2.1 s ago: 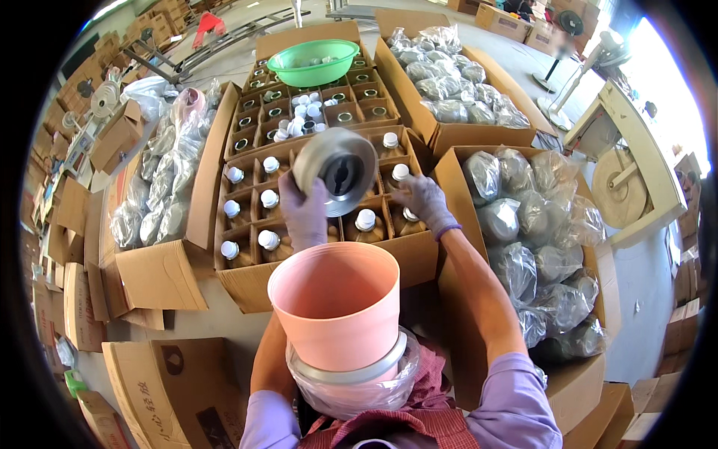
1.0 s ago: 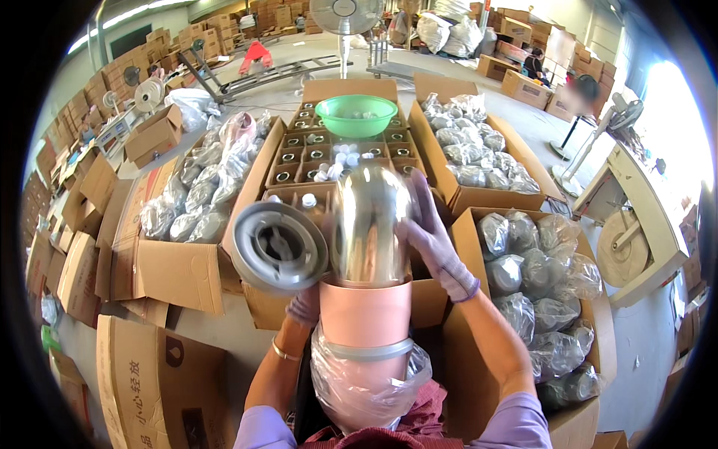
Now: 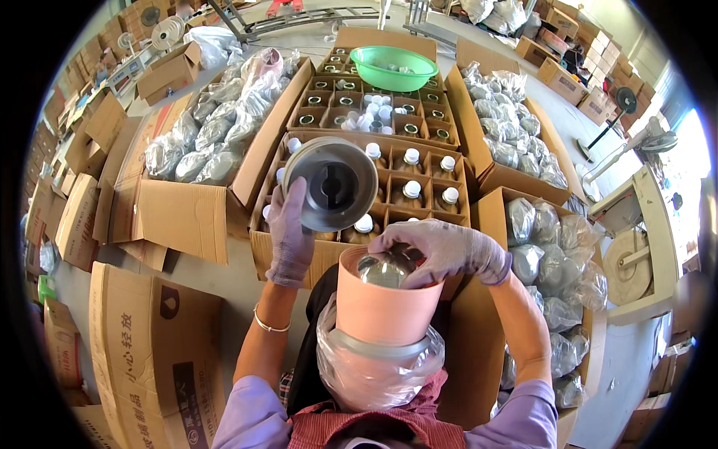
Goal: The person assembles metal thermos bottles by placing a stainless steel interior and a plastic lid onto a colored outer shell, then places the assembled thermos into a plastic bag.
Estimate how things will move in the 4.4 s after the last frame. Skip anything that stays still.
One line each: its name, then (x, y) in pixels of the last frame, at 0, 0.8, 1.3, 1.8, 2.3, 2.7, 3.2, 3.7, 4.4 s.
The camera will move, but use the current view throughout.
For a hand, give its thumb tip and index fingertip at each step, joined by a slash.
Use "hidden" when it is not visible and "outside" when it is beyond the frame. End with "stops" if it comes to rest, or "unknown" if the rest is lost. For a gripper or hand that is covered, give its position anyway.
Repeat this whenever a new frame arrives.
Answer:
pink thermos shell: (384, 326) (384, 326) (384, 326) (384, 326) (379, 334) (378, 325) (406, 361) (391, 337) (378, 329)
grey plastic lid: (330, 183) (386, 183) (418, 96) (394, 241) (393, 260) (386, 249) (465, 324) (409, 252) (394, 252)
shiny steel thermos liner: (385, 271) (410, 271) (410, 271) (410, 271) hidden hidden hidden hidden hidden
clear plastic bag: (379, 370) (379, 370) (379, 370) (379, 370) (379, 370) (379, 370) (377, 403) (383, 402) (375, 386)
left hand: (306, 202)/(301, 176) (385, 150)/(372, 146) (451, 133)/(402, 95) (378, 250)/(383, 216) (363, 247)/(379, 254) (362, 216)/(383, 218) (382, 330)/(402, 312) (385, 188)/(421, 210) (370, 210)/(397, 231)
right hand: (400, 290)/(380, 254) (395, 212)/(374, 189) (382, 129)/(398, 91) (459, 229)/(426, 208) (450, 259)/(408, 237) (421, 275)/(419, 251) (472, 388)/(462, 301) (403, 276)/(429, 256) (411, 258)/(421, 254)

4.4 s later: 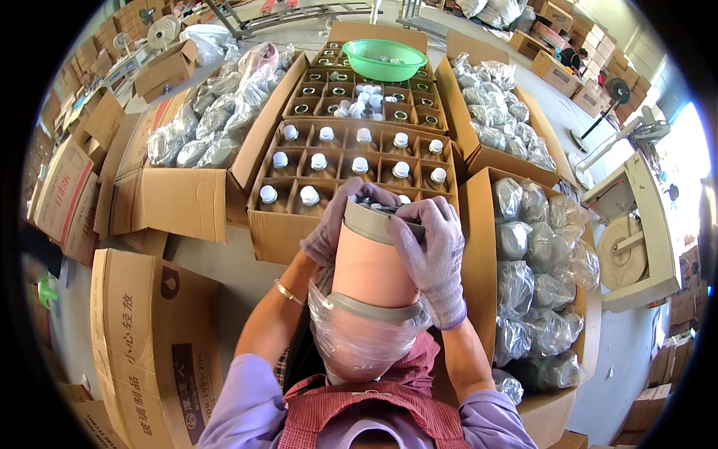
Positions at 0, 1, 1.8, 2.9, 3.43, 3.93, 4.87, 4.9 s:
pink thermos shell: (370, 292) (361, 291) (378, 355) (375, 281) (376, 293) (368, 278) stops
grey plastic lid: (384, 219) (369, 226) (401, 293) (388, 214) (400, 229) (377, 213) stops
clear plastic bag: (365, 337) (364, 333) (383, 371) (363, 324) stops
left hand: (361, 181)/(387, 201) (371, 222)/(388, 215) (417, 302)/(405, 279) (356, 177)/(373, 190) (401, 233)/(393, 223) (345, 168)/(380, 183) (343, 205)/(355, 210) (350, 204)/(361, 205)
right hand: (399, 221)/(408, 218) (414, 189)/(384, 196) (398, 230)/(380, 221) (451, 180)/(420, 190) (430, 199)/(405, 222) (401, 198)/(405, 193) (418, 210)/(402, 218) (427, 201)/(405, 214)

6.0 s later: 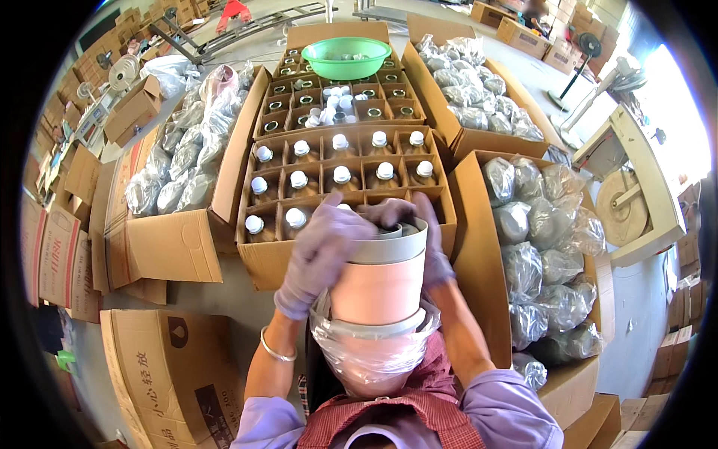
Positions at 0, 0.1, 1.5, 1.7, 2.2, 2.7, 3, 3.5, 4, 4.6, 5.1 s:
pink thermos shell: (376, 309) (367, 310) (375, 317) (369, 327) (392, 345) (379, 328) (390, 310) (381, 314) (381, 307) (397, 328) (379, 313)
grey plastic lid: (384, 238) (363, 241) (376, 251) (364, 265) (385, 281) (366, 262) (380, 239) (381, 238) (378, 234) (442, 260) (391, 243)
clear plastic bag: (374, 357) (374, 357) (374, 357) (374, 357) (374, 357) (374, 357) (374, 357) (374, 357) (374, 357) (367, 377) (358, 375)
left hand: (356, 244)/(366, 237) (332, 241)/(347, 239) (321, 238)/(348, 255) (356, 253)/(369, 240) (385, 286)/(375, 272) (377, 254)/(354, 253) (369, 206)/(378, 224) (402, 241)/(391, 229) (312, 193)/(359, 200) (392, 242)/(415, 219) (373, 191)/(409, 209)
right hand: (415, 197)/(384, 222) (414, 208)/(391, 232) (422, 229)/(399, 239) (415, 227)/(389, 226) (409, 216)/(383, 248) (396, 206)/(372, 225) (413, 202)/(395, 208) (410, 207)/(396, 230) (441, 187)/(402, 209) (524, 275)/(469, 250) (403, 269)/(403, 244)

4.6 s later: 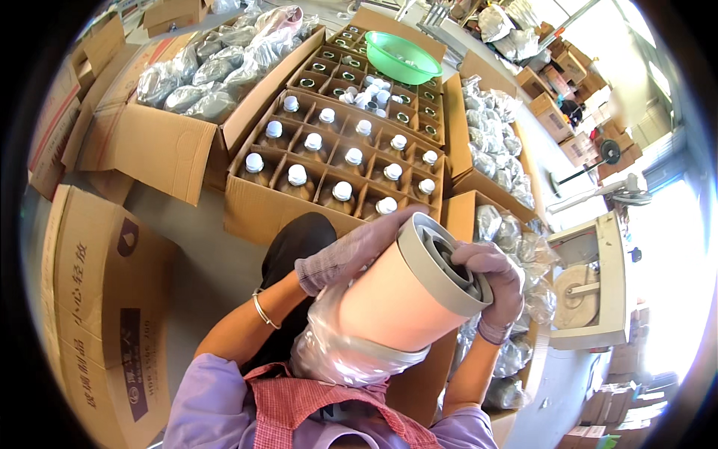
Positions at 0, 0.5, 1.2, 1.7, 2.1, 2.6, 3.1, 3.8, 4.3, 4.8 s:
pink thermos shell: (381, 312) (364, 293) (363, 302) (359, 286) (356, 294) (387, 306) (381, 297) (320, 284) (503, 388) (496, 409)
grey plastic lid: (444, 264) (402, 232) (410, 246) (392, 219) (392, 239) (435, 242) (428, 232) (376, 383) outside hidden
clear plastic bag: (348, 350) (336, 344) (343, 337) (344, 333) (339, 331) (353, 355) (348, 344) (321, 284) (502, 388) (501, 409)
left hand: (403, 231)/(421, 222) (397, 181)/(422, 211) (398, 229)/(406, 230) (365, 185)/(378, 204) (362, 211)/(373, 235) (386, 203)/(412, 209) (354, 290)/(364, 264) (237, 194)/(237, 170) (458, 317)/(471, 307) (457, 260)/(456, 267)
right hand: (512, 299)/(466, 265) (407, 259)/(413, 237) (425, 259)/(419, 245) (438, 202)/(417, 189) (441, 223)/(400, 235) (474, 258)/(459, 249) (484, 245)/(451, 231) (404, 319)/(413, 296) (469, 439)/(476, 430) (485, 437)/(494, 427)

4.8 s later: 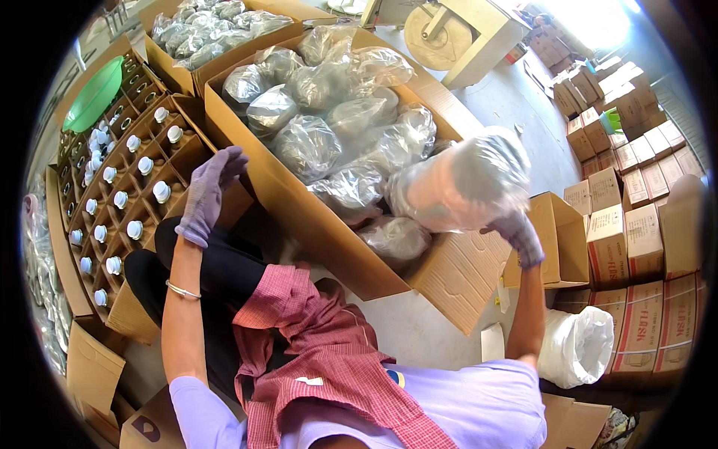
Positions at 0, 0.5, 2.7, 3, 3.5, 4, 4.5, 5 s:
pink thermos shell: (454, 189) (433, 199) hidden (416, 200) stops
pink thermos shell: hidden hidden (142, 134) (131, 286) (183, 282) (166, 288) (166, 276) (143, 289)
grey plastic lid: hidden hidden (383, 129) (92, 237) (128, 232) (125, 230) (130, 209) (112, 227)
clear plastic bag: (460, 183) (436, 197) hidden (416, 200) stops
clear plastic bag: hidden hidden (123, 145) (125, 292) (213, 301) (192, 331) (184, 330) (184, 330)
left hand: (220, 153)/(238, 152) (228, 184)/(241, 188) (100, 194)/(89, 178) (49, 275)/(55, 251) (54, 275)/(72, 238) (95, 220)/(129, 208) (93, 260)/(92, 222) (81, 257)/(76, 227)
right hand: (478, 222)/(478, 202) (449, 203)/(447, 196) outside (164, 183)/(157, 168) (232, 315)/(203, 264) (141, 234)/(114, 223) (151, 185)/(145, 172) (147, 180)/(120, 175)

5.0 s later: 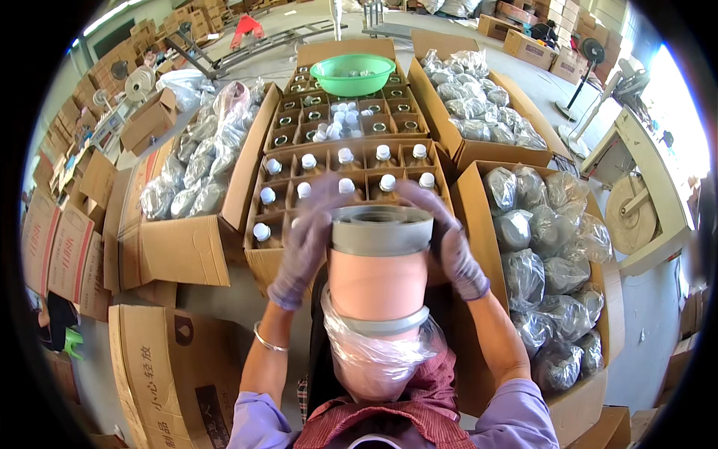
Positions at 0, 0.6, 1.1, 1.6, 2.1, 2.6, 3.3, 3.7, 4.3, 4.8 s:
grey plastic lid: (381, 228) (359, 182) (372, 176) (364, 177) (290, 149) (286, 229) (294, 189) (320, 189) (371, 229) (381, 240)
shiny steel thermos liner: hidden hidden hidden hidden (351, 148) (368, 206) (370, 238) (362, 257) hidden hidden
left hand: (330, 216)/(339, 187) (350, 154)/(352, 154) (380, 198)/(368, 166) (350, 183)/(364, 172) (325, 141)/(348, 130) (341, 241)/(331, 213) (290, 215)/(269, 192) (306, 191)/(295, 180) (329, 214)/(357, 218) (363, 232)/(362, 233)
right hand: (453, 234)/(406, 190) (384, 200)/(354, 194) (393, 165)/(359, 178) (399, 213)/(398, 195) (384, 209)/(357, 193) (394, 238)/(398, 147) (375, 259)/(360, 237) (351, 270)/(370, 240) (416, 227)/(393, 207) (426, 220)/(382, 218)

